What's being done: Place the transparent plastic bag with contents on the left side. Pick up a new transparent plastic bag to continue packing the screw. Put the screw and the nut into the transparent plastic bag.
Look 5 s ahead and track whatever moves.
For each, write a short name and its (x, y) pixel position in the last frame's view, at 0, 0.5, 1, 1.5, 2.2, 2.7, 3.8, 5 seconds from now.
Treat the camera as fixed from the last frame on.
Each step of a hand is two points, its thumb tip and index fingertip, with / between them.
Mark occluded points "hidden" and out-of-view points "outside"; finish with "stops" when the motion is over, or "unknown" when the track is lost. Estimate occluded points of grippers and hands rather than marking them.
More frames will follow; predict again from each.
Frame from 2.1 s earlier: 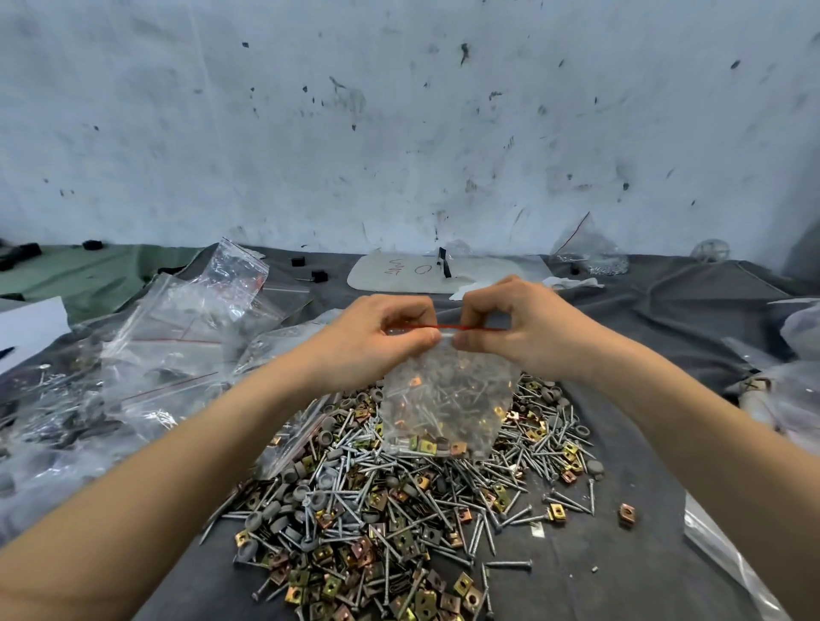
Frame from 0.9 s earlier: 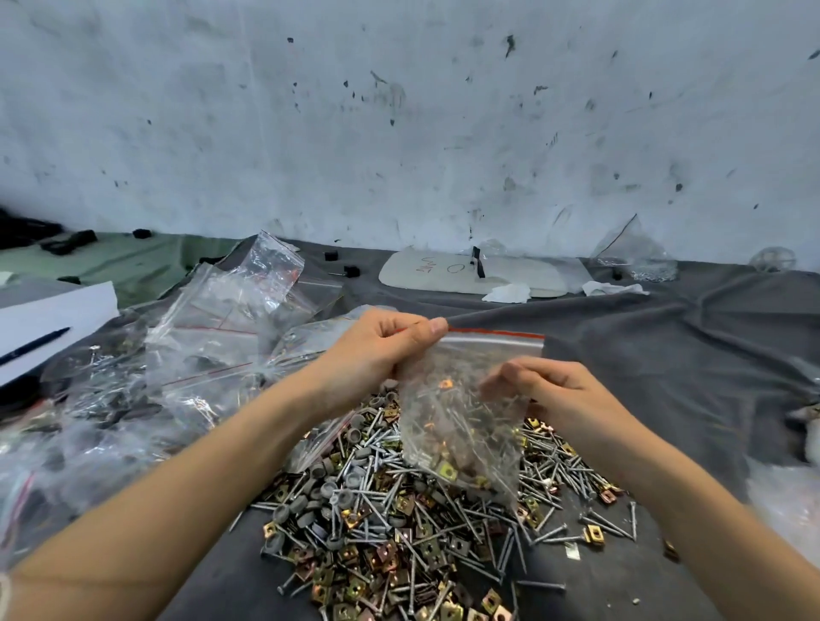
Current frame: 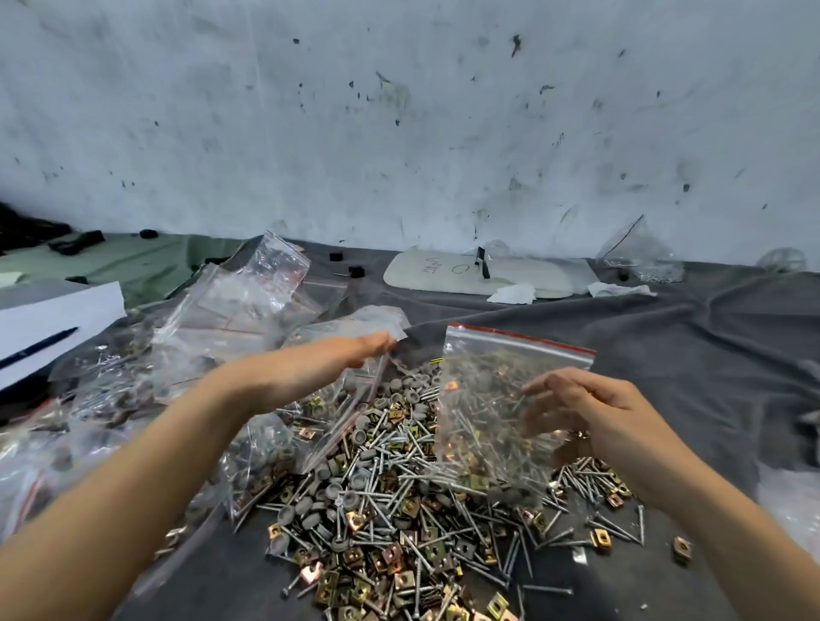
clear zip bag filled with screws and nuts: (509, 410) (492, 402) hidden hidden hidden hidden hidden hidden
new clear zip bag with red seal: hidden hidden hidden hidden hidden outside (517, 410) (501, 390)
left hand: (389, 329)/(409, 342) (466, 353)/(494, 366) (375, 298)/(380, 238) (517, 447)/(523, 409) (518, 448)/(527, 417) (518, 448)/(528, 417) (466, 378)/(478, 380) (488, 409)/(510, 366)
right hand: (552, 377)/(522, 394) (545, 358)/(507, 357) (653, 429)/(635, 427) (715, 446)/(704, 442) outside outside (569, 366)/(518, 367) (495, 419)/(493, 416)

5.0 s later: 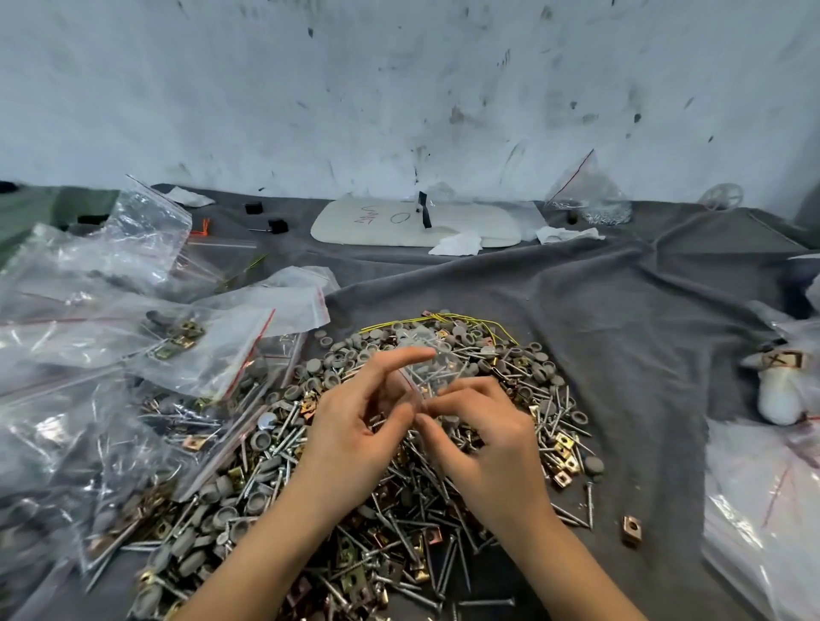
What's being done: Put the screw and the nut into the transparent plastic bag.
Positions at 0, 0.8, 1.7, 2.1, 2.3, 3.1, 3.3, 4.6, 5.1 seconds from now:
new clear zip bag with red seal: (429, 374) (449, 402) (408, 351) (415, 339) (452, 446) (458, 526) (457, 515) (459, 510) (458, 507)
left hand: (414, 399)/(437, 346) (448, 435)/(455, 403) (373, 360)/(373, 355) (367, 363)/(378, 351) (378, 384)/(407, 385) (420, 428)/(438, 441) (411, 421)/(421, 435) (413, 420)/(422, 429) (410, 416)/(422, 426)
right hand: (422, 411)/(422, 404) (449, 398)/(442, 379) (525, 438)/(524, 412) (525, 451)/(515, 436) (523, 407)/(499, 387) (495, 360)/(466, 378) (478, 412)/(480, 409) (473, 383)/(470, 395) (456, 453)/(439, 436)

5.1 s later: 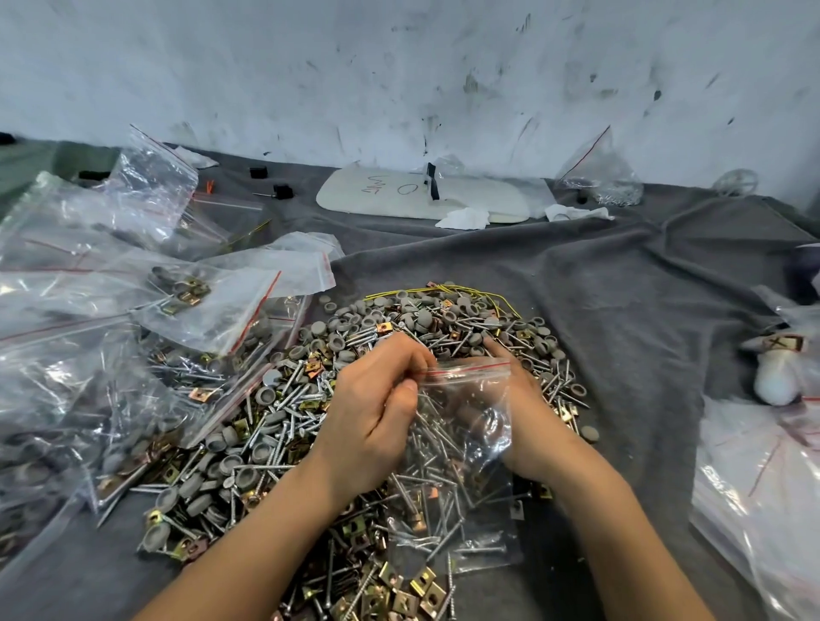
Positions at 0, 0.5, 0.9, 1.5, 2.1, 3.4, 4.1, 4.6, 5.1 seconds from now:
new clear zip bag with red seal: (459, 461) (459, 468) (461, 450) (462, 418) (473, 455) (469, 425) (474, 430) (462, 420) (462, 413)
left hand: (416, 374)/(427, 385) (420, 375)/(433, 386) (414, 364)/(426, 381) (405, 349)/(415, 359) (434, 378)/(445, 371) (414, 358)/(428, 356) (420, 367)/(436, 362) (410, 357)/(424, 357) (411, 357)/(425, 356)
right hand: (456, 417)/(440, 401) (453, 419)/(451, 408) (442, 437)/(444, 443) (476, 360)/(476, 362) (479, 341)/(481, 343) (501, 335)/(503, 350) (518, 321)/(500, 316) (458, 404)/(473, 398) (488, 354)/(490, 355)

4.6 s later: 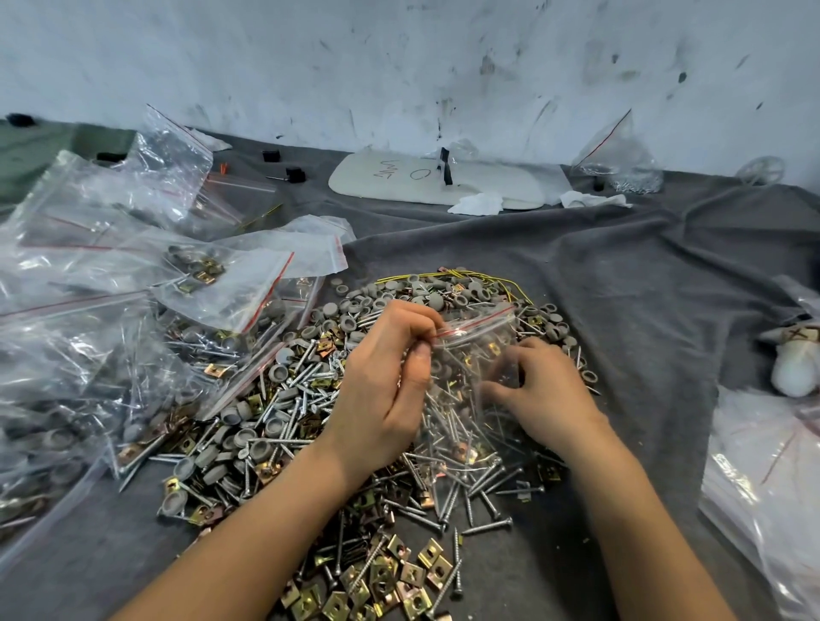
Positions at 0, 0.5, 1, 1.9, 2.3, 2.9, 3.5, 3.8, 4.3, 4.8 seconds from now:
new clear zip bag with red seal: (471, 399) (472, 392) (480, 421) (460, 377) (450, 363) (452, 364) (482, 386) (462, 370) stops
small bunch of brass square clip nuts: hidden hidden hidden (522, 375) (522, 378) hidden hidden hidden hidden (519, 351)
left hand: (422, 336)/(435, 337) (422, 336)/(436, 335) (440, 349)/(450, 344) (408, 325)/(423, 325) (389, 314)/(404, 314) (390, 313)/(405, 311) (458, 361)/(472, 351) (414, 320)/(432, 317) stops
right hand: (467, 387)/(482, 381) (499, 337)/(501, 338) (502, 314)/(499, 309) (481, 386)/(501, 385) (482, 399)/(499, 390) (513, 342)/(507, 322) (523, 299)/(543, 261) (525, 335)/(515, 323) (531, 391)/(507, 367) (528, 354)/(512, 346)

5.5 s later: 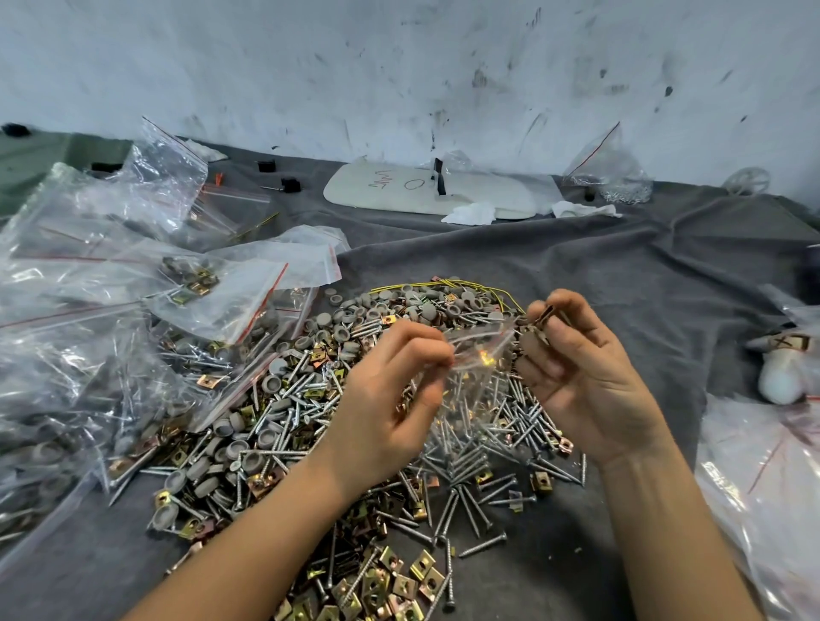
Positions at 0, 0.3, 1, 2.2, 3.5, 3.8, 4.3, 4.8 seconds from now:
small bunch of brass square clip nuts: (541, 319) (553, 318) (521, 321) (515, 308) hidden hidden hidden hidden
left hand: (442, 366)/(454, 355) (447, 372)/(461, 361) (435, 356)/(444, 346) (432, 352)/(446, 342) (422, 345)/(437, 336) (422, 346)/(437, 336) (424, 345)/(438, 335) (432, 352)/(445, 340)
right hand: (537, 327)/(548, 304) (567, 322)/(563, 299) (528, 318)/(518, 311) (520, 309)/(525, 301) (508, 355)/(499, 345) (510, 361)/(500, 345) (489, 366)/(486, 355) (526, 319)/(517, 304)

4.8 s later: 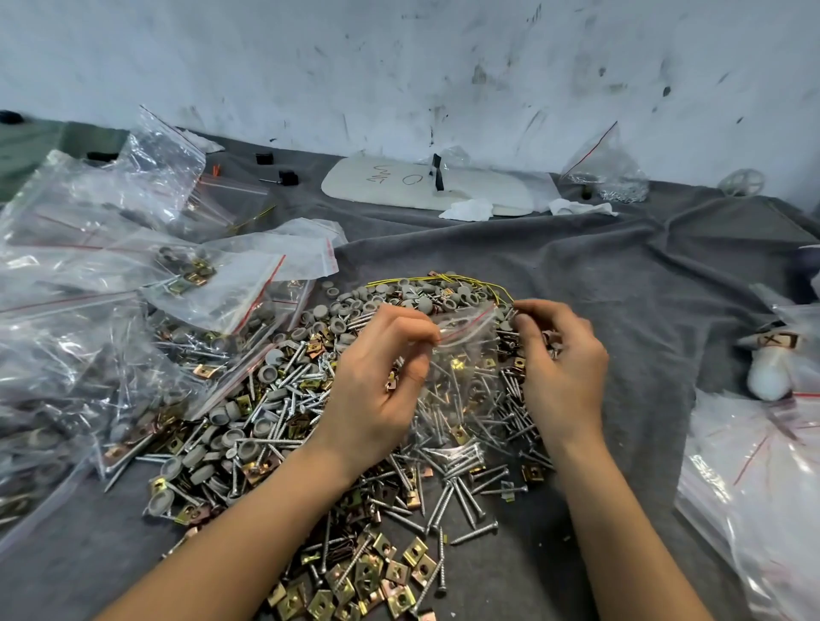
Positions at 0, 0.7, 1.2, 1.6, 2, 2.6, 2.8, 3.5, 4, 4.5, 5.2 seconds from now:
new clear zip bag with red seal: (459, 387) (457, 388) (458, 383) (458, 392) (446, 373) (445, 388) (445, 388) (443, 413) (442, 393) (440, 396) (437, 287)
small bunch of brass square clip nuts: hidden hidden hidden (492, 312) (480, 322) (439, 334) (437, 335) (442, 340) (439, 337) (444, 342) (543, 316)
left hand: (427, 343)/(440, 332) (427, 340)/(439, 333) (424, 338)/(438, 329) (432, 347)/(445, 338) (415, 331)/(432, 292) (431, 336)/(427, 334) (428, 334)/(430, 334) (426, 341)/(431, 363) (425, 336)/(433, 345) (428, 341)/(431, 340) (410, 202)/(451, 137)
right hand: (520, 314)/(512, 299) (503, 349)/(486, 338) (479, 359)/(481, 357) (497, 316)/(496, 302) (484, 321)/(484, 306) (442, 347)/(444, 327) (439, 350)/(441, 323) (429, 357)/(434, 330) (462, 351)/(449, 338) (438, 353)/(429, 335) (542, 319)/(539, 309)

